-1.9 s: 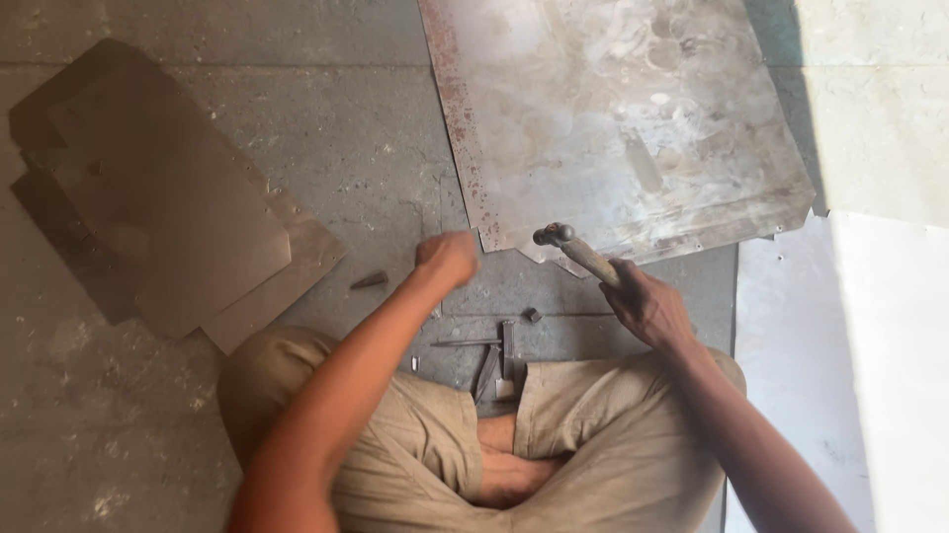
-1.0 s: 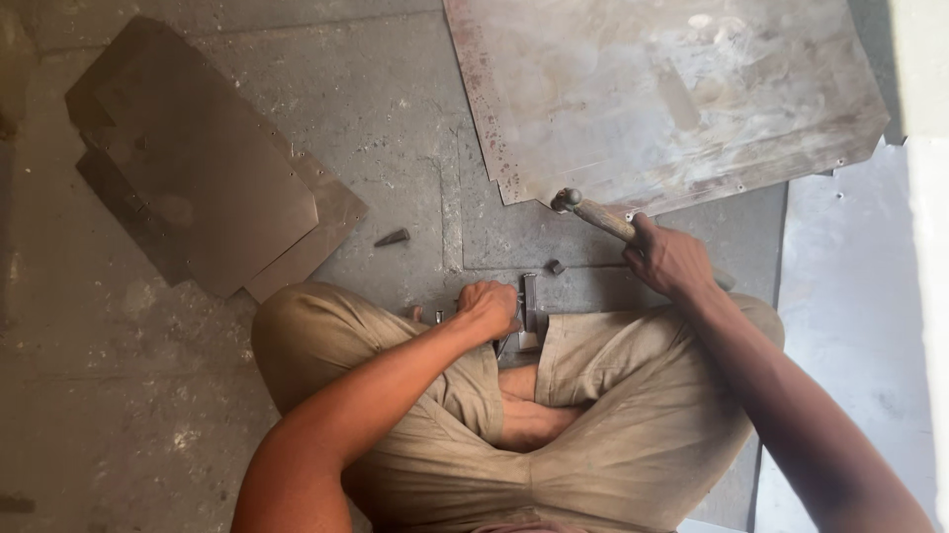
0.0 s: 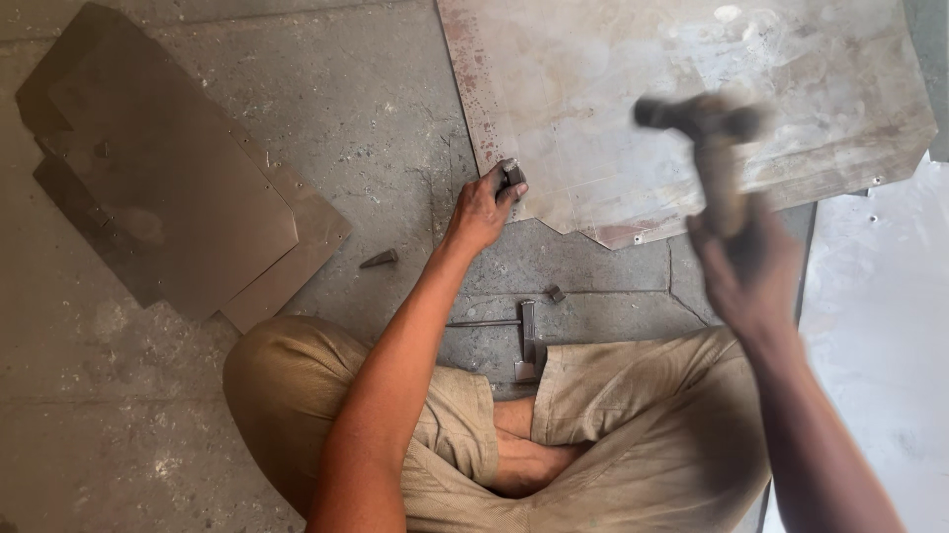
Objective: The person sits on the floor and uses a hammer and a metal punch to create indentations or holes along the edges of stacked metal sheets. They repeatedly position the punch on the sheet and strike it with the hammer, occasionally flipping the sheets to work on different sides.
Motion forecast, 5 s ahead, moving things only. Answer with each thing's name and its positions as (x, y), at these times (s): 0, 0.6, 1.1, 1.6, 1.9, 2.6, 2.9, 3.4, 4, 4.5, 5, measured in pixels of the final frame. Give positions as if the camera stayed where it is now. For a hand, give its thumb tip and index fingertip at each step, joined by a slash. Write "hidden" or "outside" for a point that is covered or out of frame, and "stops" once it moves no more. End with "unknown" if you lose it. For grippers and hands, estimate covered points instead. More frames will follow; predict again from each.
ball-peen hammer with wooden handle: (722, 185) (596, 228) (641, 213) (838, 184) (612, 193) (682, 166) (895, 125) (623, 326) (584, 394) stops
dark steel chisel punch: (509, 179) (495, 168) (491, 139) (495, 142) (471, 134) (531, 135) (536, 133) (503, 159) (480, 295) stops
large notched metal sheet stack with rusty edge: (675, 81) (675, 81) (675, 81) (675, 81) (675, 81) (675, 81) (675, 81) (675, 81) (662, 10) (663, 2) (690, 24)
left hand: (525, 186)/(514, 178) (514, 171)/(504, 168) (511, 141)/(495, 130) (510, 147)/(504, 142) (495, 133)/(477, 125) (543, 142)/(531, 140) (547, 142)/(534, 136) (514, 173)/(501, 173) (487, 190)/(476, 196) (495, 162)/(491, 171) (504, 168)/(488, 189)
right hand: (696, 216)/(714, 219) (611, 265)/(630, 254) (632, 258)/(654, 257) (858, 170)/(780, 187) (611, 232)/(633, 220) (654, 212)/(677, 210) (764, 168)/(799, 155) (608, 344)/(622, 328) (646, 197)/(649, 219) (675, 193)/(672, 199) (683, 198)/(685, 199)

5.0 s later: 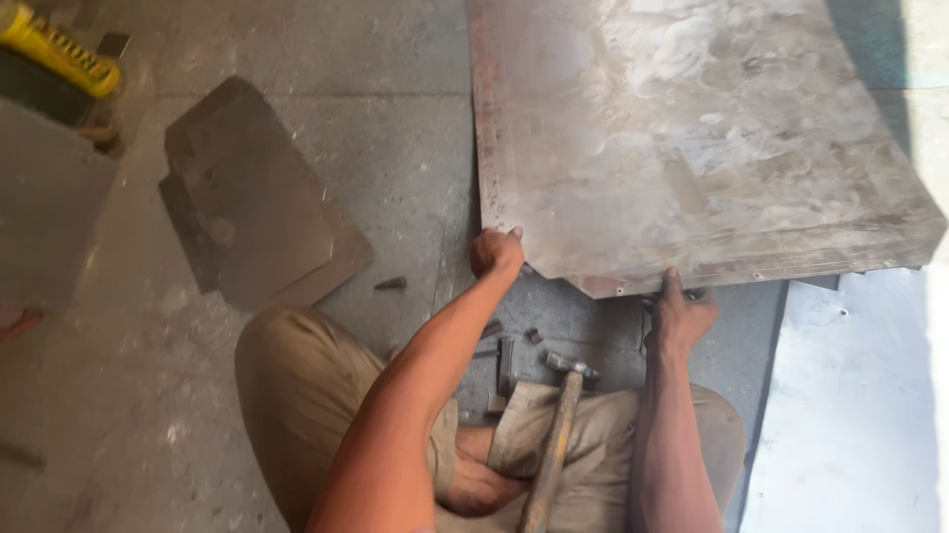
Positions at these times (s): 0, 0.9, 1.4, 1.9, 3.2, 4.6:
ball-peen hammer with wooden handle: (558, 441) (609, 409) (399, 166) (381, 183) (552, 183) (599, 279)
large notched metal sheet stack with rusty edge: (675, 126) (642, 129) stops
left hand: (521, 227)/(506, 244) (569, 293)/(578, 278) (633, 344)/(632, 283) (641, 351)/(631, 286) (527, 245)/(466, 210) (525, 247)/(464, 212)
right hand: (672, 267)/(677, 270) (599, 403)/(629, 385) (470, 200)/(429, 176) (460, 213)/(401, 192) (563, 229)/(587, 175) (604, 300)/(623, 300)

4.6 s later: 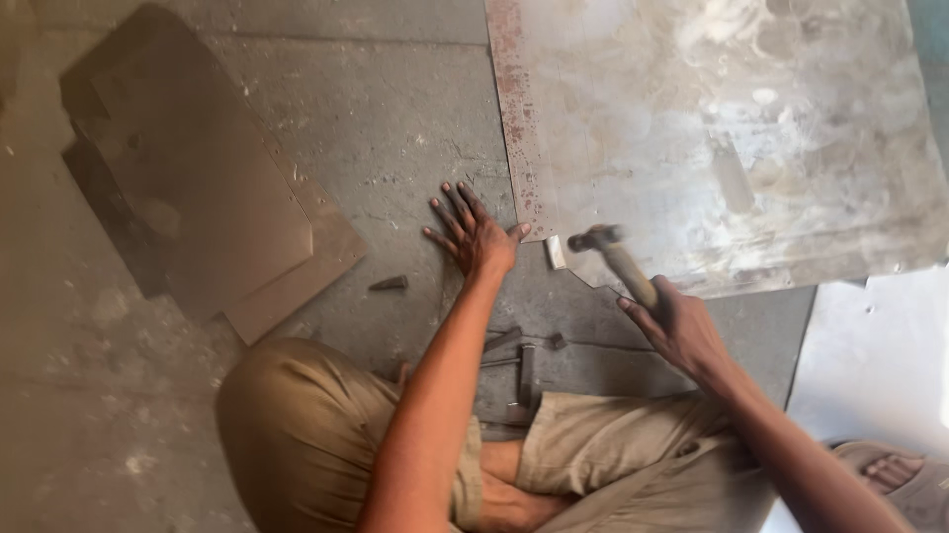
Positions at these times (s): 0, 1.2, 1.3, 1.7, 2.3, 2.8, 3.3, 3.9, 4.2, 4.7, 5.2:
ball-peen hammer with wooden handle: (635, 281) (714, 234) (679, 232) (734, 208) (617, 288) (619, 256) (625, 268) (678, 330) (697, 372) stops
large notched metal sheet stack with rusty edge: (709, 118) (709, 118) (709, 118) (709, 118) (709, 118) (709, 118) (709, 118) (729, 77) (757, 70) outside (597, 35)
left hand: (527, 222)/(453, 178) (532, 224)/(459, 178) (534, 223)/(460, 178) (530, 222)/(456, 179) (531, 217)/(454, 173) (530, 220)/(456, 174) (528, 215)/(455, 172) (517, 201)/(481, 186) (540, 167)/(520, 174) outside (601, 188)/(591, 192)
right hand: (628, 296)/(646, 295) (650, 264)/(661, 264) (627, 244)/(638, 265) (676, 237)/(691, 222) (611, 297)/(629, 297) (609, 279)/(630, 282) (616, 278)/(641, 277) (666, 338)/(698, 341) (769, 305)/(802, 254) (614, 300)/(651, 231) outside/(716, 481)

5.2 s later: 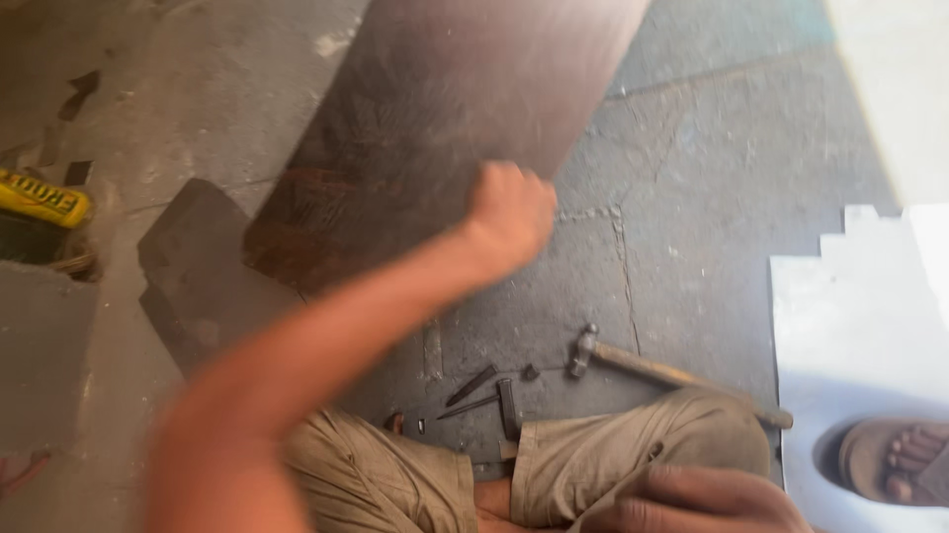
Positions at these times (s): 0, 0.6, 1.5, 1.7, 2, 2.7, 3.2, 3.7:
ball-peen hammer with wooden handle: (667, 373) (667, 373) (654, 303) (593, 256) (571, 274) (552, 278) (568, 265) (585, 287)
large notched metal sheet stack with rusty edge: (452, 104) (472, 113) (435, 125) stops
left hand: (533, 215)/(529, 221) (581, 236)/(566, 250) (491, 257)/(446, 220) (491, 256)/(438, 215) (488, 256)/(436, 215) (493, 254)/(440, 213) stops
right hand: (587, 494)/(568, 429) (482, 469)/(463, 399) (642, 315)/(661, 289) (592, 289)/(602, 243) (577, 302)/(571, 255) (559, 305)/(551, 263) (572, 296)/(564, 251) (592, 309)/(584, 264)

